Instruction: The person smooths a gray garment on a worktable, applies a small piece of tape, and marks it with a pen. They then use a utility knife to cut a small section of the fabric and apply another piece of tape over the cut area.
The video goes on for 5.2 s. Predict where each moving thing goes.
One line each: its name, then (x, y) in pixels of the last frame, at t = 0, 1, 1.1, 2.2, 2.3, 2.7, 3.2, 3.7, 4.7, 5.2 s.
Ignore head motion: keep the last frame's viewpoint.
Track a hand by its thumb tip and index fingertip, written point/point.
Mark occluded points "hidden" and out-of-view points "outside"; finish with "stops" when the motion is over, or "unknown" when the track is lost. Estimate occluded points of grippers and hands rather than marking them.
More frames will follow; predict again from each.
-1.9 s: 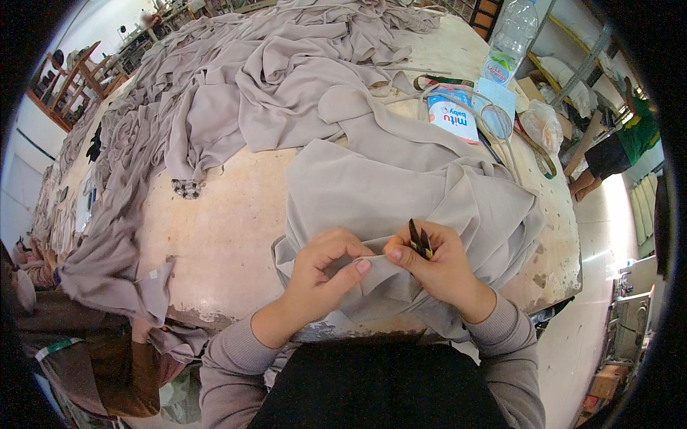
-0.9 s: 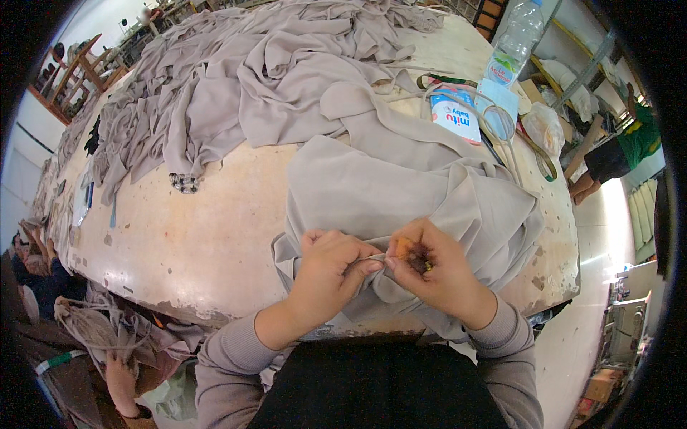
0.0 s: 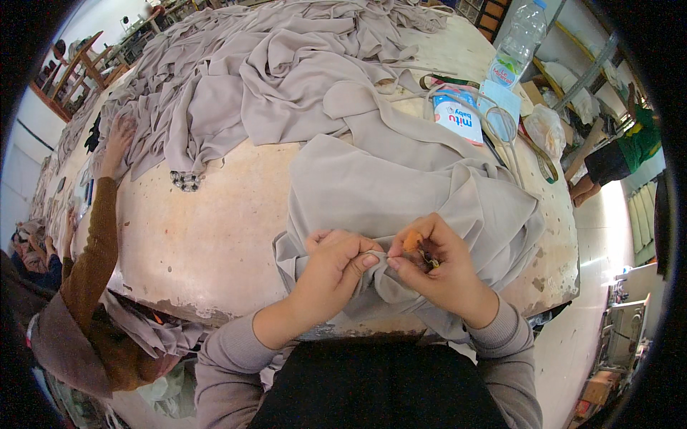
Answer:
yellow and black thread snips: (427, 258) (424, 264) (423, 263) (416, 259) (416, 259) (412, 260) (433, 246) (432, 248) (428, 243) (443, 259)
left hand: (375, 258)/(377, 256) (379, 268)/(379, 268) (381, 271)/(380, 271) (368, 255)/(368, 253) (368, 256)/(369, 253) (368, 255)/(369, 252) (374, 260)/(377, 256) (372, 257)/(378, 255) (367, 262)/(376, 261) (370, 260)/(377, 252)
right hand: (392, 263)/(404, 243) (391, 268)/(395, 244) (390, 267)/(394, 245) (397, 270)/(412, 252) (397, 271)/(412, 253) (396, 269)/(413, 254) (396, 246)/(400, 234) (392, 262)/(394, 252) (390, 261)/(391, 254) (405, 260)/(416, 239)

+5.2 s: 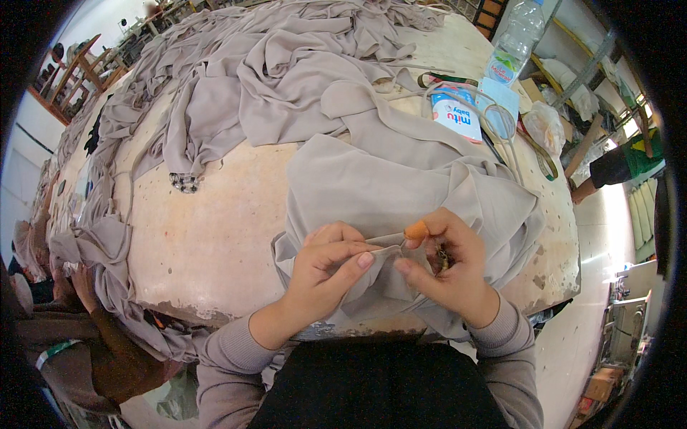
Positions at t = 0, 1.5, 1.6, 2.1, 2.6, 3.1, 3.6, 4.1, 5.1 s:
gray garment: (404, 210) (406, 205) (413, 206) (423, 221) (417, 210) stops
yellow and black thread snips: (441, 257) (429, 256) (416, 256) (542, 175) (567, 209) stops
roll of masking tape: (499, 120) (499, 120) (499, 120) (499, 120) (499, 120) (506, 121) (407, 285) (419, 252) (403, 283)
left hand: (369, 259)/(376, 252) (359, 252)/(368, 252) (339, 240)/(349, 242) (345, 222)/(353, 221) (358, 217)/(354, 209) (346, 182)/(349, 176) (411, 281)/(411, 266) (395, 264)/(407, 264) (383, 279)/(402, 282)
right hand: (404, 259)/(415, 238) (397, 251)/(404, 240) (383, 266)/(394, 252) (519, 188)/(523, 168) (520, 159)/(522, 150) (517, 139)/(518, 130) (434, 241)/(438, 247) (437, 199)/(418, 217) (404, 264)/(419, 262)

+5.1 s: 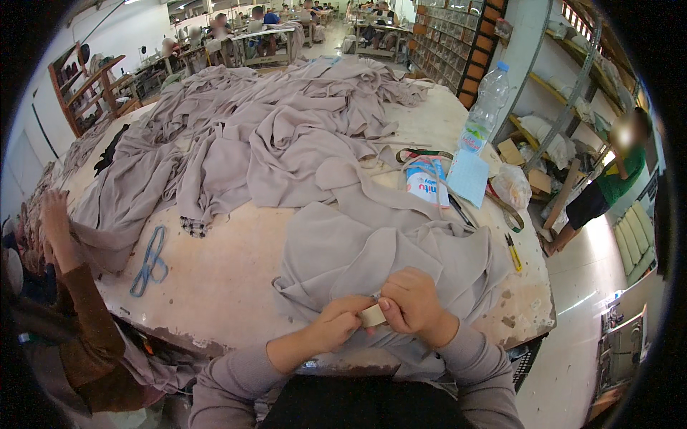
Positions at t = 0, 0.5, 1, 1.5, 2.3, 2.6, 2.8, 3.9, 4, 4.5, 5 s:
roll of masking tape: (372, 313) (375, 315) (343, 273) (355, 277) (335, 266) (267, 234) (341, 278) (473, 209) stops
small piece of masking tape: hidden hidden hidden hidden (355, 292) (472, 235) (392, 198) (363, 287) (364, 284) (359, 287) (354, 286)
left hand: (359, 318)/(376, 322) (363, 325)/(372, 325) (357, 310)/(352, 301) (362, 311)/(359, 305) (343, 296)/(341, 292) (278, 247)/(298, 255) (313, 266)/(330, 282) (351, 287)/(337, 279) (353, 287)/(340, 277) (350, 287)/(341, 276) (350, 293)/(351, 272)
right hand: (376, 304)/(388, 303) (379, 301)/(385, 297) (371, 296)/(368, 275) (372, 290)/(373, 276) (373, 305)/(365, 295) (428, 249)/(435, 223) (398, 262)/(406, 227) (364, 291)/(371, 257) (365, 290)/(374, 254) (364, 281)/(376, 252) (361, 288)/(382, 251)

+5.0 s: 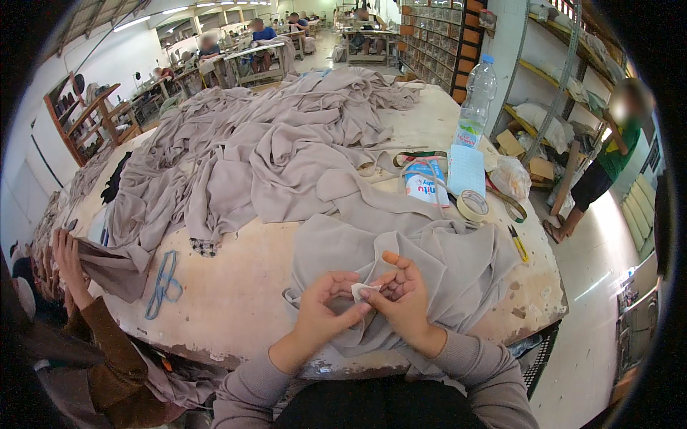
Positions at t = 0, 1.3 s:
small piece of masking tape: (360, 291) (394, 278)
left hand: (356, 298)/(356, 277) (351, 297)/(355, 293)
right hand: (367, 292)/(384, 255) (391, 286)/(389, 280)

